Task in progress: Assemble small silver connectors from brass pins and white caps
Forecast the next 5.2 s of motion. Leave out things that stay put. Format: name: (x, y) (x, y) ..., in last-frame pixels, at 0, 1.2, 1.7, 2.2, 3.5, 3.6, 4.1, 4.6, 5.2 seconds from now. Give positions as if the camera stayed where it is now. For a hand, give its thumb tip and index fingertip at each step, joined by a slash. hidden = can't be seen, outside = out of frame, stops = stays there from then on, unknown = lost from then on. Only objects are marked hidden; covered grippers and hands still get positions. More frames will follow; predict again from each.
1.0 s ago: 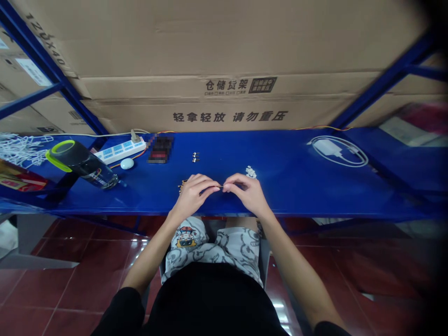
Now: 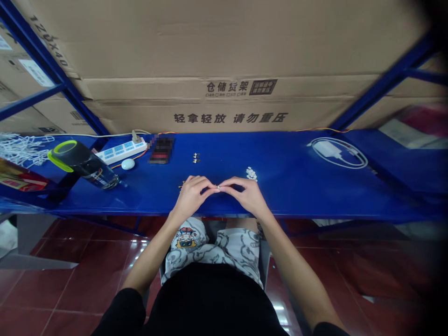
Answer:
left hand: (220, 190)/(216, 190) (207, 184)/(213, 181) stops
right hand: (220, 187)/(219, 188) (224, 181)/(218, 181) (226, 184)/(218, 176) (226, 184)/(218, 176) (226, 184)/(218, 176) (225, 184)/(218, 176) (225, 185)/(219, 177) (224, 185)/(218, 178) (232, 184)/(220, 175)

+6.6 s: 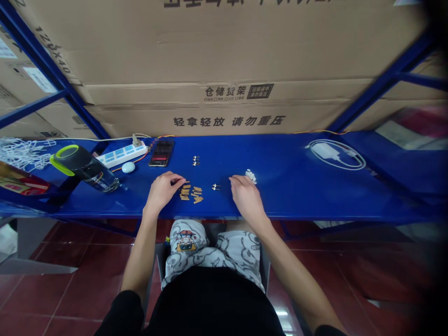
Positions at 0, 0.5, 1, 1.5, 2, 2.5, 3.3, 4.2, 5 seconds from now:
brass pin connector with white cap: (188, 182) (188, 177) (216, 184) stops
left hand: (183, 180)/(185, 181) (185, 176)/(186, 178) (214, 186)/(215, 180) (215, 187)/(217, 185) (215, 187)/(217, 185) (215, 189)/(219, 186) (216, 188)/(219, 183) (215, 186)/(215, 184) (216, 187)/(216, 185)
right hand: (235, 183)/(228, 178) (235, 182)/(230, 177) (230, 182)/(228, 184) (222, 189)/(217, 184) (222, 188)/(217, 185) (222, 187)/(216, 186) (221, 188)/(215, 188) (223, 186)/(222, 185) (221, 188)/(217, 186)

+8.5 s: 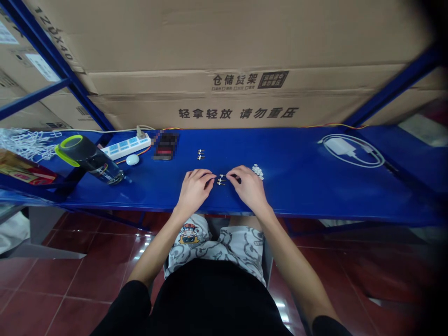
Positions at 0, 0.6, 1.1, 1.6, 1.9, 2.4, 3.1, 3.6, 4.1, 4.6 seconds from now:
left hand: (213, 179)/(217, 177) (213, 180)/(217, 179) (213, 181)/(218, 177) (213, 180)/(216, 172) (213, 180)/(216, 171) (214, 180)/(217, 171) (214, 180)/(216, 172) (214, 180)/(216, 172) (209, 171)/(212, 168) (184, 173)/(187, 174)
right hand: (231, 175)/(227, 177) (236, 177)/(227, 176) (237, 179)/(229, 171) (234, 180)/(227, 168) (234, 179)/(228, 169) (234, 180)/(227, 170) (234, 179)/(227, 171) (233, 179)/(228, 171) (263, 171)/(255, 168) (244, 177)/(241, 180)

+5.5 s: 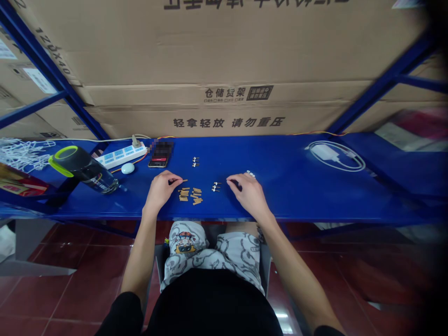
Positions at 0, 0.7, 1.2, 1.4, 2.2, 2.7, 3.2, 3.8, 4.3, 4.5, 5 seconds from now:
brass pin connector with white cap: (185, 180) (215, 183) (218, 188) (219, 190) (222, 179) (217, 182) stops
left hand: (183, 178)/(182, 181) (214, 185)/(215, 179) (216, 188)/(218, 183) (218, 190)/(220, 186) (209, 183)/(213, 181) (206, 187)/(211, 185) stops
right hand: (230, 180)/(226, 181) (221, 187)/(222, 187) (220, 189)/(220, 189) (218, 192)/(218, 192) (227, 180)/(224, 181) (223, 180)/(220, 182) (229, 183)/(222, 180) stops

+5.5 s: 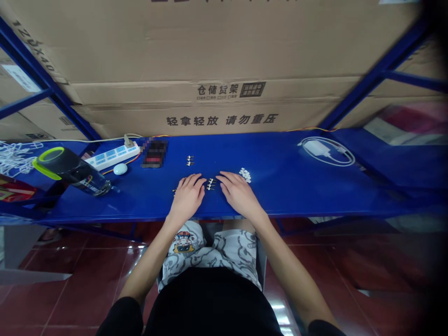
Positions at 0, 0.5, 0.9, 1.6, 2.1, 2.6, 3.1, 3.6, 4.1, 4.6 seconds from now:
left hand: (202, 186)/(207, 180) (203, 186)/(207, 180) (203, 186)/(207, 180) (203, 186)/(207, 180) (199, 182)/(203, 178) (167, 155)/(145, 144) (168, 146)/(153, 136) (167, 145)/(154, 137) (155, 150)/(153, 140) (154, 152)/(153, 139)
right hand: (223, 184)/(215, 177) (223, 184)/(216, 177) (223, 184)/(216, 177) (223, 184)/(216, 177) (223, 184)/(216, 177) (223, 184)/(215, 177) (223, 184)/(216, 177) (223, 184)/(216, 176) (205, 192)/(203, 174) (198, 183)/(199, 167)

